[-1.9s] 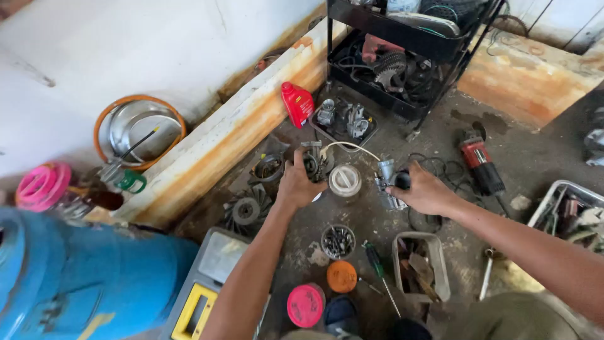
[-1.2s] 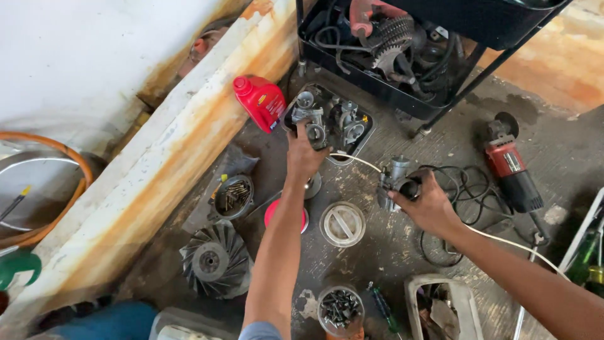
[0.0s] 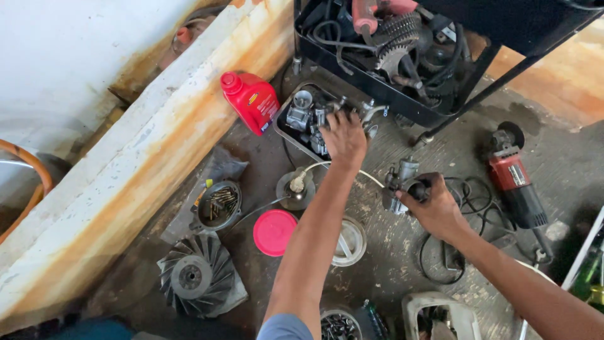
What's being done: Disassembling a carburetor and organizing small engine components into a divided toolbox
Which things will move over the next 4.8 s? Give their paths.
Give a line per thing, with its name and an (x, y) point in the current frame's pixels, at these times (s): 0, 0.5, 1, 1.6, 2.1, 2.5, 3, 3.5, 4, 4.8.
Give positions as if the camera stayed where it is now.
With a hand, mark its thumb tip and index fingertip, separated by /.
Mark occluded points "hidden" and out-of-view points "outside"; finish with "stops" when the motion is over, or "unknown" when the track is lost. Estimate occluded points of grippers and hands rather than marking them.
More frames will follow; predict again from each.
silver carburetor: (405, 186) (400, 176) (369, 139) (359, 138) (359, 137) (354, 137) stops
silver carburetor with hose: (363, 118) (337, 110) stops
left hand: (366, 134)/(351, 120) (338, 124)/(323, 118) (327, 113)/(315, 110) (334, 119)/(319, 112) (314, 130)/(305, 123) (291, 150)/(291, 146) (299, 142)/(297, 149) (330, 131)/(370, 156) (320, 248)/(314, 250) outside/(293, 328)
right hand: (397, 196)/(419, 182) (394, 186)/(413, 171) (358, 140)/(380, 135) (351, 138)/(373, 135) (346, 155)/(375, 134) (351, 168)/(371, 156) (365, 160)/(376, 170) (365, 236)/(331, 176) (468, 244)/(452, 241) (441, 312)/(431, 286)

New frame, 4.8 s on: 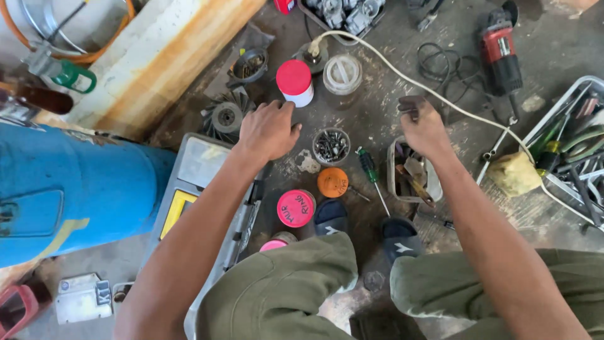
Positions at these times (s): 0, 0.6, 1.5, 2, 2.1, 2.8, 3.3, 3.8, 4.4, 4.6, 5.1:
orange jar lid: (332, 182) (328, 172) (315, 133) (316, 135) (316, 131) (319, 131) (317, 133) (324, 132) stops
left hand: (295, 126)/(287, 113) (299, 151)/(288, 143) (314, 158)/(300, 140) (316, 160)/(304, 144) (317, 159)/(305, 143) (316, 160)/(304, 147) (303, 161)/(294, 153) (190, 244)/(175, 235) (171, 258)/(132, 266) (175, 255)/(138, 264) (193, 182)/(170, 173)
right hand: (406, 117)/(402, 104) (312, 182)/(344, 159) (326, 160)/(305, 129) (315, 156)/(317, 119) (306, 147)/(326, 119) (318, 156)/(324, 116) (321, 155)/(323, 111) (262, 151)/(264, 138) (212, 139)/(226, 131) (214, 137)/(224, 130) (203, 153)/(218, 136)

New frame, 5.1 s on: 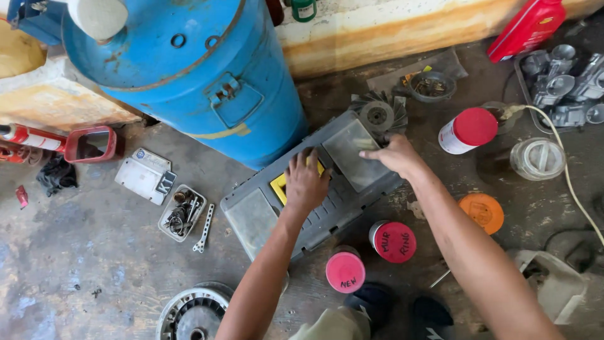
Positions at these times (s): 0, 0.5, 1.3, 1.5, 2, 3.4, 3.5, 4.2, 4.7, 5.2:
translucent toolbox compartment lid: (357, 154) (356, 155) (329, 167) stops
small clear plastic parts bag: hidden hidden (363, 175) (363, 175) (363, 175) (368, 176) (368, 177) (389, 153) (393, 155) (395, 154)
left hand: (331, 172)/(317, 152) (330, 160)/(322, 139) (329, 164)/(316, 148) (330, 164)/(316, 149) (336, 159)/(316, 146) (333, 160)/(312, 140) stops
right hand: (356, 155)/(371, 148) (351, 159)/(373, 142) (409, 162)/(400, 150) (407, 153)/(400, 141) (393, 139)/(387, 130) (368, 195)/(371, 173) (370, 195)/(371, 174) (407, 155)/(407, 154) (416, 151)/(413, 148) (418, 151)/(412, 147)

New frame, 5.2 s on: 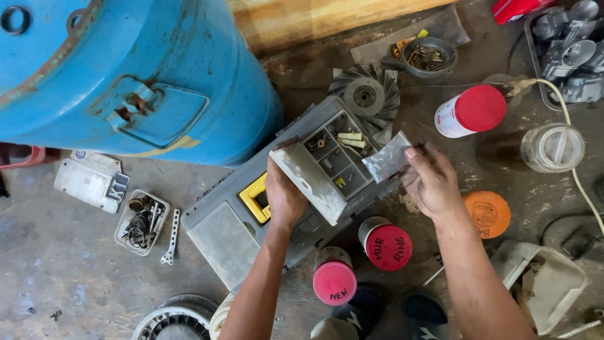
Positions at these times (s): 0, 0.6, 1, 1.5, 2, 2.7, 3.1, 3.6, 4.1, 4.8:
small clear plastic parts bag: (388, 158) (349, 188) (345, 183) (348, 183) stops
small dark metal fitting: hidden hidden hidden hidden (324, 158) (356, 148) (371, 158) (376, 159) (380, 167) (373, 161)
right hand: (415, 152)/(408, 146) (345, 200)/(346, 197) (345, 200)/(346, 193) (353, 208)/(338, 196) (325, 154)/(323, 151) (365, 151)/(361, 140) (379, 161)/(373, 152) (382, 164)/(385, 154) (388, 170)/(384, 160) (380, 166)/(377, 153)

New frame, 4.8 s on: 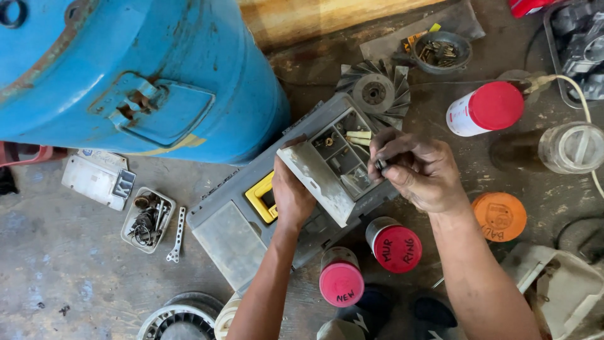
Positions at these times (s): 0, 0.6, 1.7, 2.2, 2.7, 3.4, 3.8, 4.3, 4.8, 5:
small dark metal fitting: (380, 164) (381, 166) (378, 141) (348, 160) hidden hidden hidden hidden hidden hidden
right hand: (388, 170)/(385, 156) (386, 174)/(386, 154) (384, 152)/(385, 139) (349, 164)/(348, 151) (348, 160)/(343, 150) (349, 154)/(336, 134) (348, 152)/(340, 136) (374, 148)/(357, 128) (377, 149)/(358, 127) (385, 148)/(365, 126)

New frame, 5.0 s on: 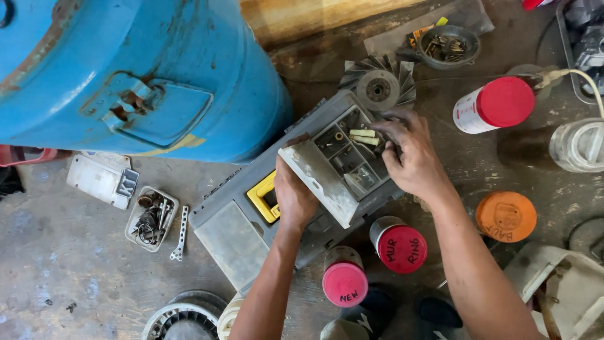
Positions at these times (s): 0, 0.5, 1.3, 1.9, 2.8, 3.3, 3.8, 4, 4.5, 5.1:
tiny brass carburetor jet: hidden hidden hidden hidden hidden hidden (376, 171) (441, 237) hidden hidden
left hand: (323, 167)/(296, 138) (321, 168)/(293, 136) (327, 166)/(295, 144) (322, 169)/(296, 151) (324, 172)/(300, 151) (323, 174)/(299, 153) (303, 170)/(303, 150) (294, 180)/(292, 148) unknown
right hand: (390, 149)/(370, 127) (361, 153)/(351, 144) (325, 156)/(328, 145) (323, 157)/(321, 146) (335, 149)/(337, 144) (335, 159)/(329, 144) (383, 173)/(378, 154) (457, 242)/(442, 220) unknown

